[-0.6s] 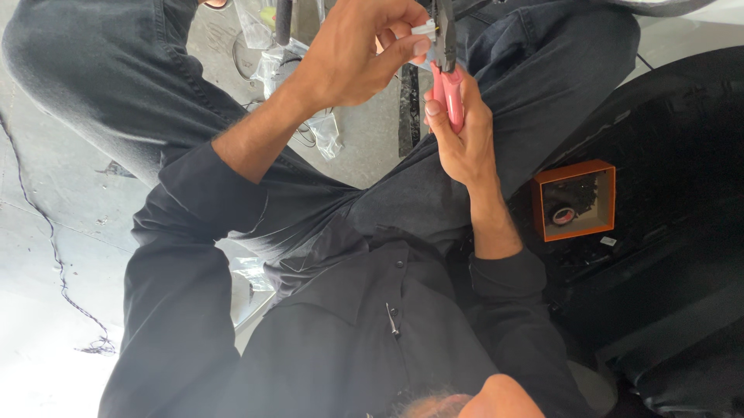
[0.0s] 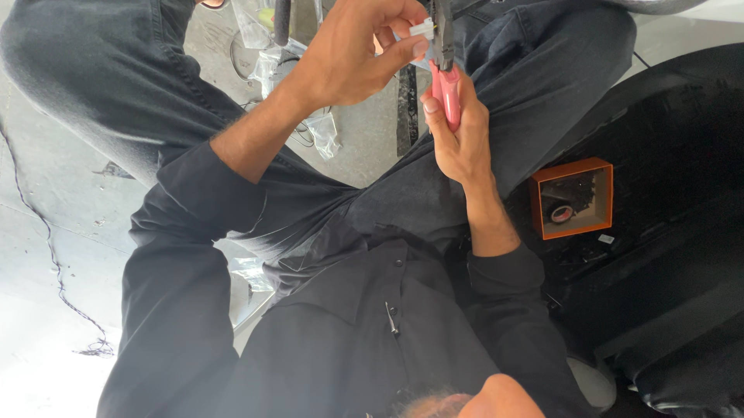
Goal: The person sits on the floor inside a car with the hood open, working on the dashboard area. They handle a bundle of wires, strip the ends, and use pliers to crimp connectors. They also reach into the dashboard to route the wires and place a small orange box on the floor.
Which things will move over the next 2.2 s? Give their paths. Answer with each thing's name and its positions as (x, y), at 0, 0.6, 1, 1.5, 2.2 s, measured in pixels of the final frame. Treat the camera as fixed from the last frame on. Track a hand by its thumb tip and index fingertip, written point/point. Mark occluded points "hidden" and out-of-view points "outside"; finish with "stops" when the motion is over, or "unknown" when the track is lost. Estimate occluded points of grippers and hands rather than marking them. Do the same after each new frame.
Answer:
small white plastic connector: (422, 29) (427, 35) (435, 41) (442, 39) (439, 25)
left hand: (421, 41)/(415, 19) (426, 56)/(421, 21) (435, 58)/(432, 28) (438, 59)/(438, 26) (430, 22)/(439, 8)
right hand: (428, 98)/(435, 66) (429, 98)/(432, 66) (435, 102)/(426, 78) (437, 103)/(425, 86) (434, 102)/(422, 81)

